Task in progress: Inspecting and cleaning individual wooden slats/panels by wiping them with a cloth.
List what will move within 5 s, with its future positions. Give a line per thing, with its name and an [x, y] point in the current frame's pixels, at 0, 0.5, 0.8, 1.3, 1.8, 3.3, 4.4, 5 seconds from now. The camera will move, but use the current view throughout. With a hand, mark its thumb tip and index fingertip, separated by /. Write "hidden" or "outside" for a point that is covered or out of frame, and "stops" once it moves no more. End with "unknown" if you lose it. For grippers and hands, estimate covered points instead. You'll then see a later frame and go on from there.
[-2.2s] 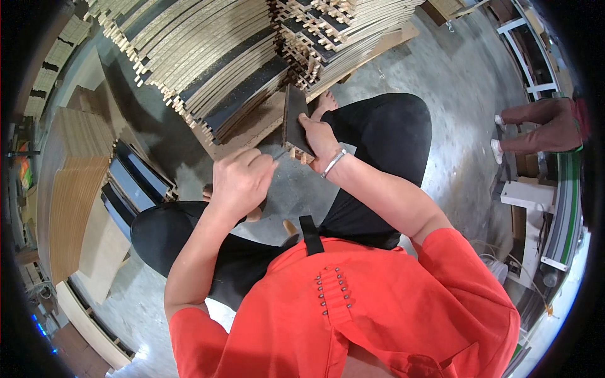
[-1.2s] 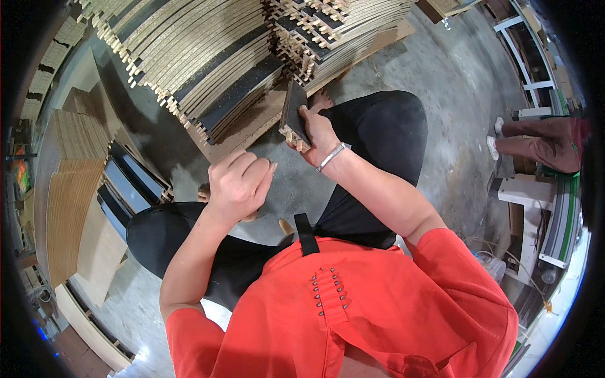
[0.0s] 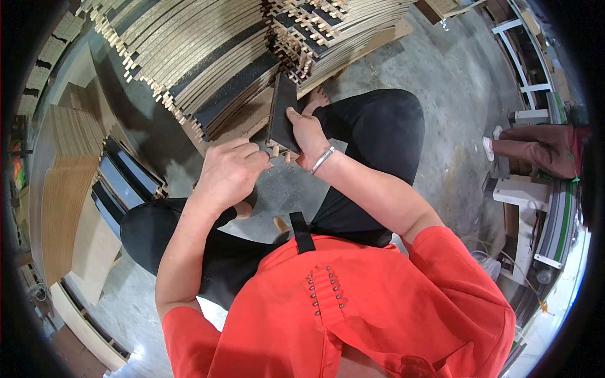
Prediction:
small metal scraper blade: [269, 163] [272, 154] [271, 148] [271, 148] [244, 140] [243, 138] [165, 107] [194, 96]
black wooden slat with dowels: [284, 113] [289, 109] [289, 109] [287, 109] [417, 115] hidden hidden hidden
black wooden slat with dowels: hidden hidden hidden hidden hidden outside [232, 76] [245, 100]
left hand: [266, 169]/[258, 169] [269, 159]/[263, 161] [269, 156]/[262, 158] [268, 157]/[263, 160] [240, 150]/[234, 155] [243, 146]/[234, 151] [166, 115]/[180, 112] [195, 104]/[197, 97]
right hand: [288, 109]/[279, 119] [299, 103]/[285, 107] [297, 103]/[284, 107] [294, 104]/[285, 109] [432, 122]/[400, 110] [297, 26]/[291, 10] [291, 113]/[299, 89] [279, 119]/[284, 113]

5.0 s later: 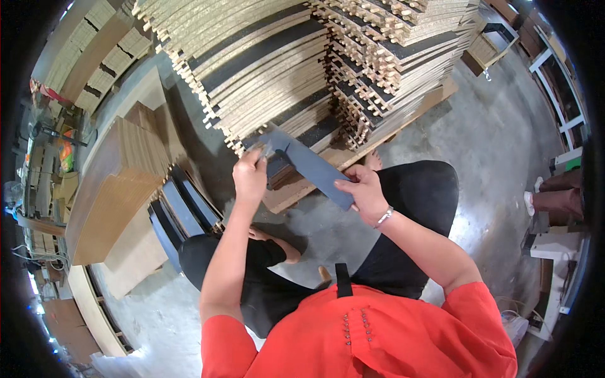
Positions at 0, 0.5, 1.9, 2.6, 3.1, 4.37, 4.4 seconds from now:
small metal scraper blade: [266, 153] [268, 127] hidden hidden hidden [355, 200] [352, 200]
black wooden slat with dowels: [312, 167] [311, 167] [321, 156] [327, 160] [315, 165] stops
left hand: [267, 160]/[268, 154] [267, 142]/[271, 135] [337, 180]/[339, 180] [318, 164]/[320, 164] [281, 145]/[283, 144] [335, 187]/[336, 187] [332, 181]/[333, 182]
right hand: [338, 185]/[343, 180] [349, 170]/[331, 185] [380, 150]/[342, 169] [361, 159]/[340, 170] [335, 202]/[345, 176] [368, 163]/[340, 183] [368, 162]/[339, 183]

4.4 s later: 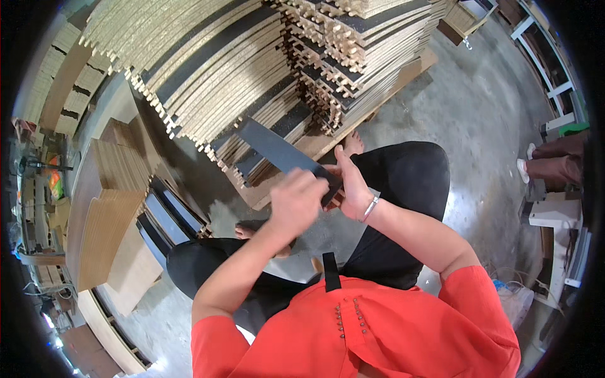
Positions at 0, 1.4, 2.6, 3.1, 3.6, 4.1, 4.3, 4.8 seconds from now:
small metal scraper blade: [328, 190] [249, 188] [257, 200] [274, 195] [284, 188] [293, 188] [292, 190] [210, 174]
black wooden slat with dowels: [284, 156] [422, 203] [401, 197] hidden hidden hidden hidden hidden
black wooden slat with dowels: [208, 48] [208, 48] [208, 48] [208, 48] [208, 48] [203, 59] [195, 73] [242, 134]
left hand: [303, 173]/[304, 174] [246, 194]/[246, 196] [252, 207]/[252, 206] [270, 202]/[266, 201] [281, 193]/[279, 190] [288, 193]/[286, 193] [288, 197]/[286, 196] [212, 175]/[215, 177]
right hand: [340, 147]/[312, 173] [407, 223]/[418, 225] [401, 230]/[413, 218] [417, 138]/[424, 128] [268, 44]/[253, 18] [272, 46]/[257, 17] [266, 51]/[249, 25] [311, 170]/[310, 146]

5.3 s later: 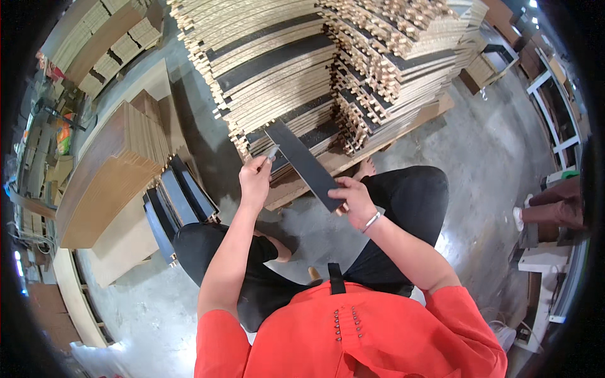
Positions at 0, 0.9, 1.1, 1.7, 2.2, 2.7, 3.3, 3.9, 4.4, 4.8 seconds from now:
small metal scraper blade: [271, 154] [277, 128] [277, 133] [276, 152] [270, 126] [293, 136] [285, 129] [278, 123] [280, 179] [270, 177]
black wooden slat with dowels: [304, 164] [302, 171] [301, 167] [303, 165] [305, 169] [312, 169] [315, 168] [313, 164] [304, 169] [398, 138]
left hand: [270, 162]/[272, 160] [281, 140]/[280, 140] [327, 199]/[324, 203] [272, 161]/[273, 160] [268, 133]/[267, 132] [294, 146]/[293, 148] [297, 146]/[295, 147] [277, 132]/[274, 134] [273, 188]/[272, 188] [262, 185]/[261, 187]
right hand: [331, 193]/[330, 186] [357, 167]/[328, 181] [361, 167]/[335, 182] [329, 190]/[341, 172] [347, 181]/[331, 188] [363, 166]/[333, 176] [361, 169]/[335, 178] [358, 168]/[333, 178] [324, 189]/[321, 189] [411, 205]/[410, 183]

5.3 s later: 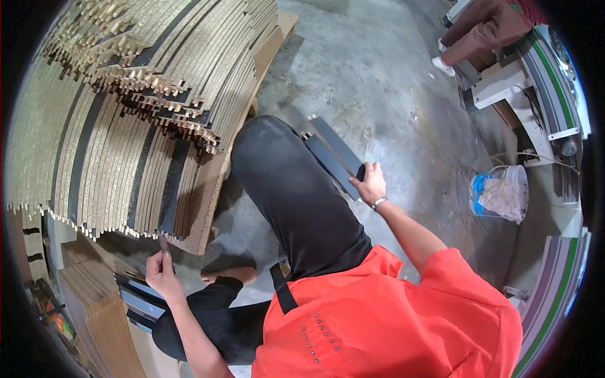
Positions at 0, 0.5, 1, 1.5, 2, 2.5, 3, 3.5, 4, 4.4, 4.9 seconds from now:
small metal scraper blade: [164, 244] [172, 243] [180, 240] [179, 238] [139, 244] [164, 221] [169, 200] [166, 198] [162, 197] [144, 196] [142, 196]
black wooden slat with dowels: [337, 147] [341, 173] hidden hidden hidden hidden hidden hidden hidden hidden hidden
black wooden slat with dowels: [82, 153] [82, 153] [82, 153] [90, 163] [157, 204] [176, 216] [182, 214] [177, 212] [181, 209] stops
left hand: [165, 254]/[166, 256] [175, 252]/[172, 252] [181, 244]/[177, 244] [179, 242]/[175, 242] [147, 251]/[147, 250] [165, 232]/[163, 226] [162, 212]/[162, 207] [194, 225]/[195, 225] [167, 210]/[167, 209] [141, 207]/[141, 205] [147, 221]/[144, 218]
right hand: [351, 180]/[365, 167] [340, 138]/[351, 119] [126, 133]/[115, 120] [119, 115]/[103, 102] [208, 217]/[206, 191] [210, 225]/[206, 218] [207, 200]/[208, 213] [217, 176]/[213, 208] [214, 178]/[209, 206] [214, 216]/[216, 204] [210, 210]/[209, 216]

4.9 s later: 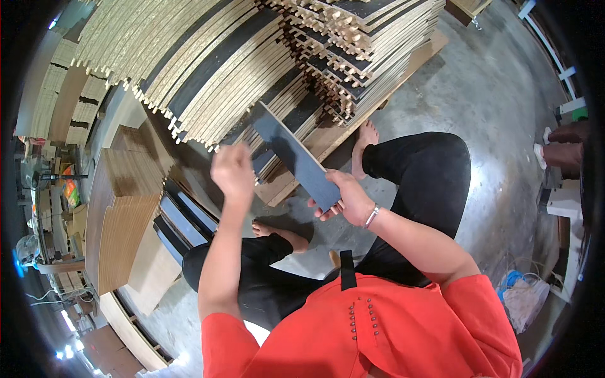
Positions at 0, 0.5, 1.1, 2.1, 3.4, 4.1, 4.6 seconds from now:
small metal scraper blade: [251, 126] [249, 124] hidden [235, 125] [235, 168] [253, 155] [250, 163]
black wooden slat with dowels: [295, 157] [292, 163] [292, 158] [282, 152] [428, 192] hidden hidden
black wooden slat with dowels: [216, 56] [216, 56] [216, 56] [216, 56] [216, 56] [216, 56] [218, 70]
left hand: [249, 153]/[247, 149] [249, 128]/[249, 129] [312, 175]/[311, 178] [233, 134]/[230, 134] [231, 175]/[229, 172] [249, 168]/[247, 166] [248, 168]/[245, 166]
right hand: [325, 177]/[316, 181] [328, 170]/[316, 188] [354, 142]/[323, 166] [309, 189]/[322, 173] [426, 225]/[439, 214] [311, 64]/[304, 46] [279, 41]/[265, 16]

